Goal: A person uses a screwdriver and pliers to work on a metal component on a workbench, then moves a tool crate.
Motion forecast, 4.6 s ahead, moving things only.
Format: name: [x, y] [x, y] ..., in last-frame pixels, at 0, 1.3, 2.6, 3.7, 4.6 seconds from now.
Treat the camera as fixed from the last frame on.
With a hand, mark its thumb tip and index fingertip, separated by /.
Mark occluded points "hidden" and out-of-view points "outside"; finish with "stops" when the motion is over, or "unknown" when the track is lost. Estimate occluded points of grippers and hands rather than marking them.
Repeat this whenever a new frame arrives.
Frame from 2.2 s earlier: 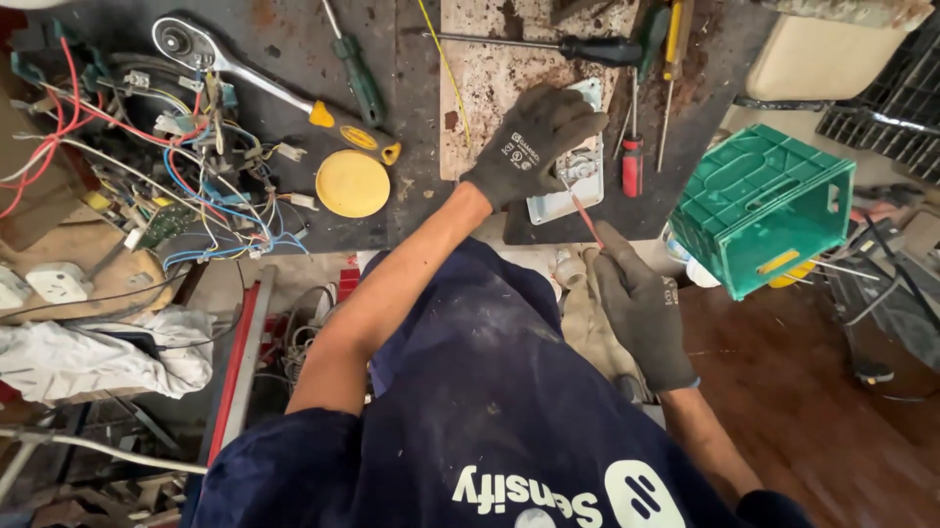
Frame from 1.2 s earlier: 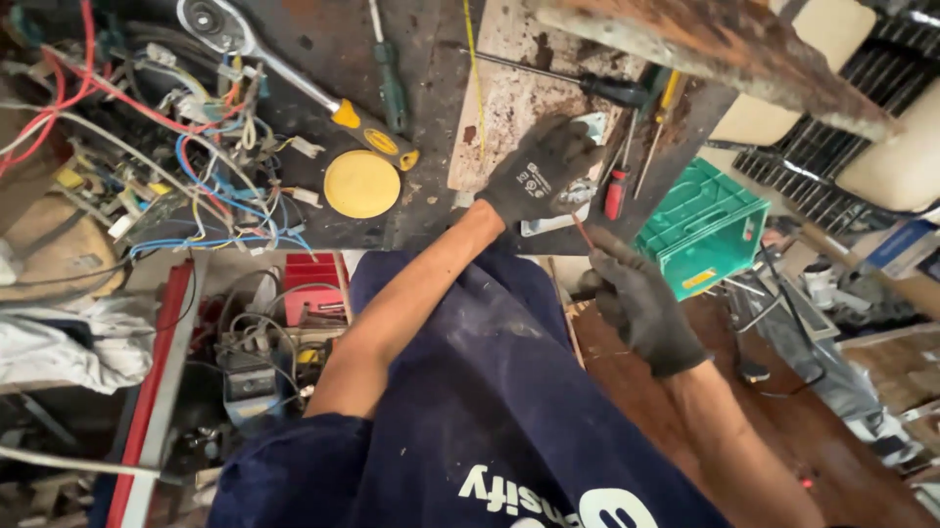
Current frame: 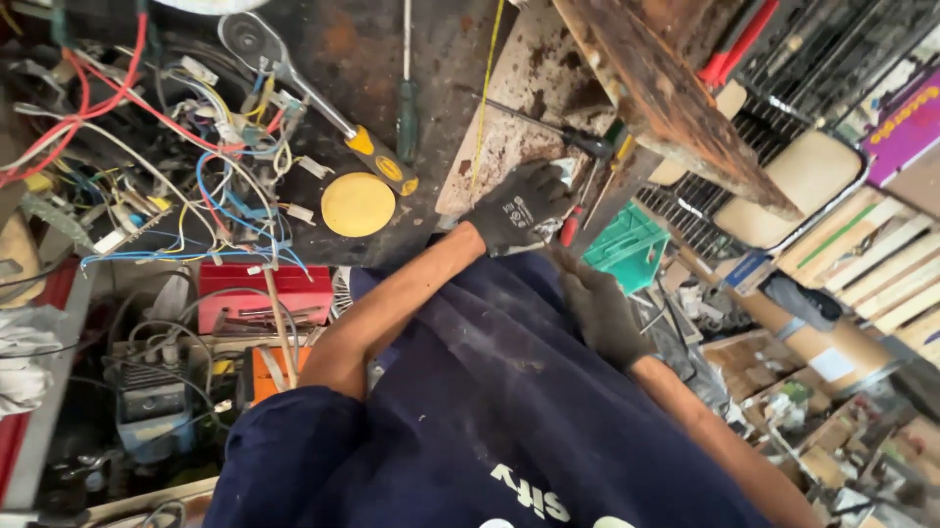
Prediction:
screwdriver with red shaft and black handle: [555, 246] [550, 245] [547, 250] hidden [429, 150]
left hand: [559, 230]/[572, 199] [549, 232]/[570, 196] [554, 230]/[566, 200] [556, 225]/[570, 199] [355, 278]/[333, 251]
right hand: [555, 265]/[553, 248] [555, 273]/[550, 252] [547, 277]/[543, 262] [558, 272]/[549, 275] [418, 203]/[430, 172]

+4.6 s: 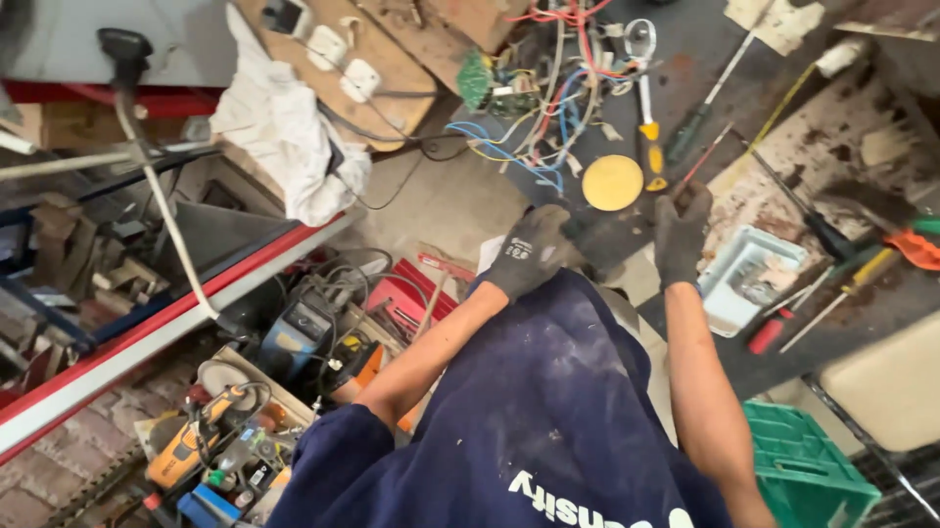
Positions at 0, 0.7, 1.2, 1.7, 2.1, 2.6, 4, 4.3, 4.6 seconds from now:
pale blue metal housing with small motor: [748, 282] [748, 282] [748, 282] [748, 282] [748, 282] [748, 282] [748, 282] [748, 282] [773, 270]
small red-handled wrench: hidden hidden hidden hidden hidden hidden [773, 432] [779, 369] [818, 323]
left hand: [573, 244]/[573, 212] [610, 255]/[611, 249] [585, 278]/[576, 265] [602, 361]/[587, 352] [725, 433]/[708, 421] [795, 459]/[780, 461] [629, 373]/[618, 364] [748, 323]/[748, 268] [812, 311]/[844, 257]
right hand: [666, 198]/[686, 186] [641, 350]/[643, 344] [521, 408]/[535, 398] [504, 412]/[510, 409] [528, 416]/[533, 416] [773, 475]/[782, 472] [784, 430]/[767, 425] [773, 366]/[761, 363] [807, 313]/[810, 301]

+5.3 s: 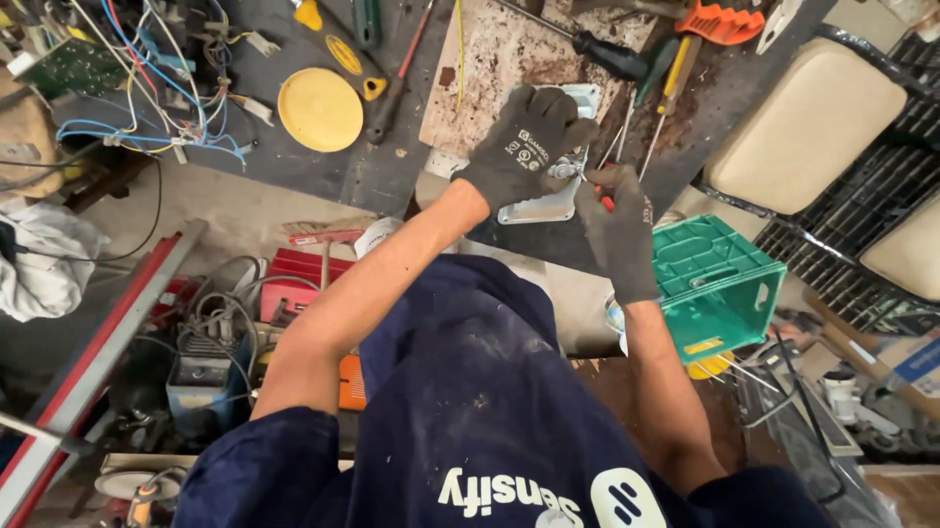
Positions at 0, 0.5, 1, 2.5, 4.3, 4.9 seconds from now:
pale blue metal housing with small motor: [552, 164] [556, 153] [569, 150] [559, 140] [559, 136] [587, 131]
small red-handled wrench: [601, 195] [604, 165] [601, 160] [596, 185] hidden [616, 187]
left hand: [550, 163]/[572, 130] [587, 176]/[590, 137] [598, 171]/[601, 144] [556, 111]/[543, 103] [590, 187]/[593, 173] [583, 198]/[605, 159]
right hand: [589, 191]/[589, 190] [586, 179]/[591, 176] [584, 184]/[588, 185] [585, 173]/[605, 186] [605, 174]/[653, 143] [598, 196]/[627, 179]

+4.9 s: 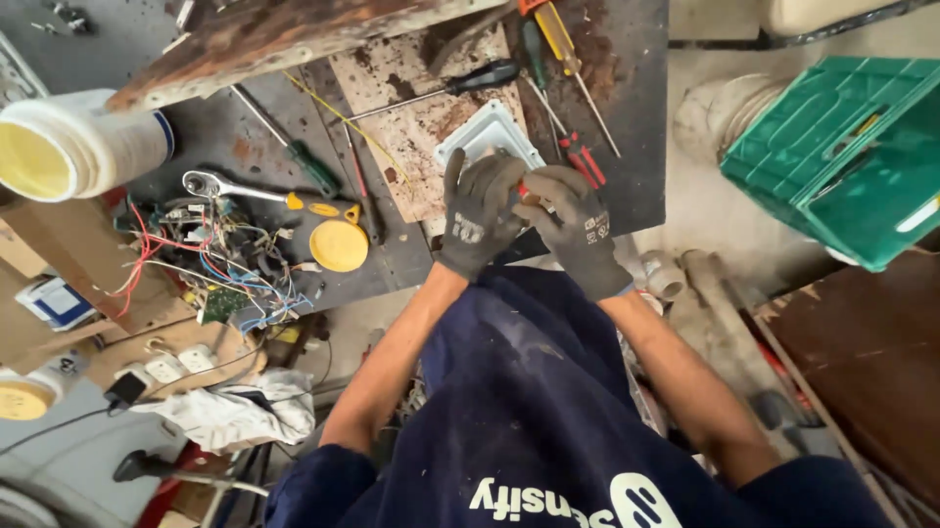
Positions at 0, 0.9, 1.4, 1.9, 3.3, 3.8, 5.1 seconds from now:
left hand: [533, 200]/[522, 165] [518, 208]/[500, 196] [514, 212]/[507, 199] [488, 188]/[491, 189] [508, 240]/[529, 238] [537, 234]/[557, 227] [591, 177]/[607, 169]
right hand: [514, 206]/[526, 180] [524, 229]/[538, 205] [512, 215]/[529, 196] [545, 175]/[524, 181] [544, 204]/[544, 201] [560, 206]/[556, 197] [526, 147]/[546, 148]

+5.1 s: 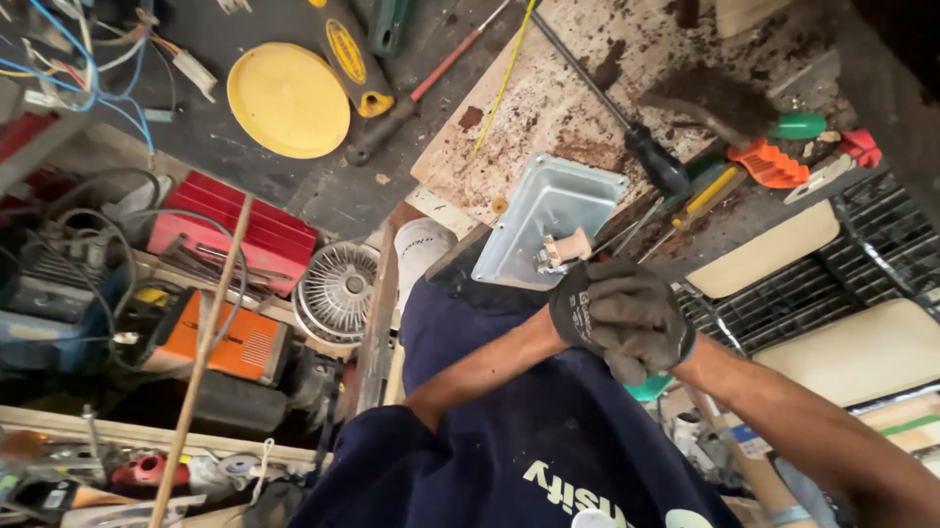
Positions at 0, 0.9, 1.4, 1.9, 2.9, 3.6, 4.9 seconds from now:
small red-handled wrench: hidden hidden [586, 273] [575, 275] [559, 282] [571, 265] [581, 255]
left hand: [651, 351]/[653, 344] [643, 370]/[657, 327] [546, 293]/[565, 257] [571, 146]/[530, 175] [585, 227]/[595, 215] [598, 243]/[601, 233] [593, 255]/[593, 234]
right hand: [669, 294]/[652, 291] [654, 272]/[633, 283] [586, 289]/[588, 283] [571, 287]/[576, 278] [567, 263]/[560, 279] [564, 260]/[565, 287] [551, 252]/[561, 300]

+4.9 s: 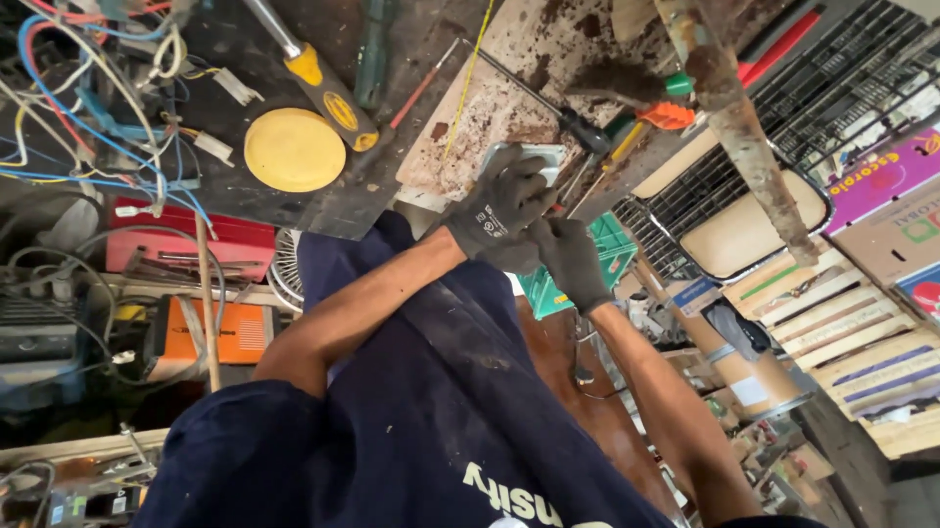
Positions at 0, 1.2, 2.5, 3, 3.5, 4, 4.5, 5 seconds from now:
pale blue metal housing with small motor: [517, 191] [516, 190] [503, 215] [560, 256] [621, 329] [593, 308] [606, 327] [657, 367]
small red-handled wrench: [549, 217] [531, 241] [574, 225] [599, 278] hidden hidden hidden hidden
left hand: [557, 213]/[554, 196] [537, 220]/[555, 184] [527, 208]/[539, 190] [555, 252]/[569, 213] [659, 379]/[693, 364] [673, 392]/[700, 366] [659, 417]/[695, 376] [663, 412]/[710, 374]
right hand: [527, 219]/[540, 252] [545, 238]/[536, 239] [575, 226]/[561, 219] [587, 273]/[591, 293] [613, 302]/[607, 314] [572, 271]/[566, 277] [596, 275]/[587, 275] [678, 377]/[661, 363]

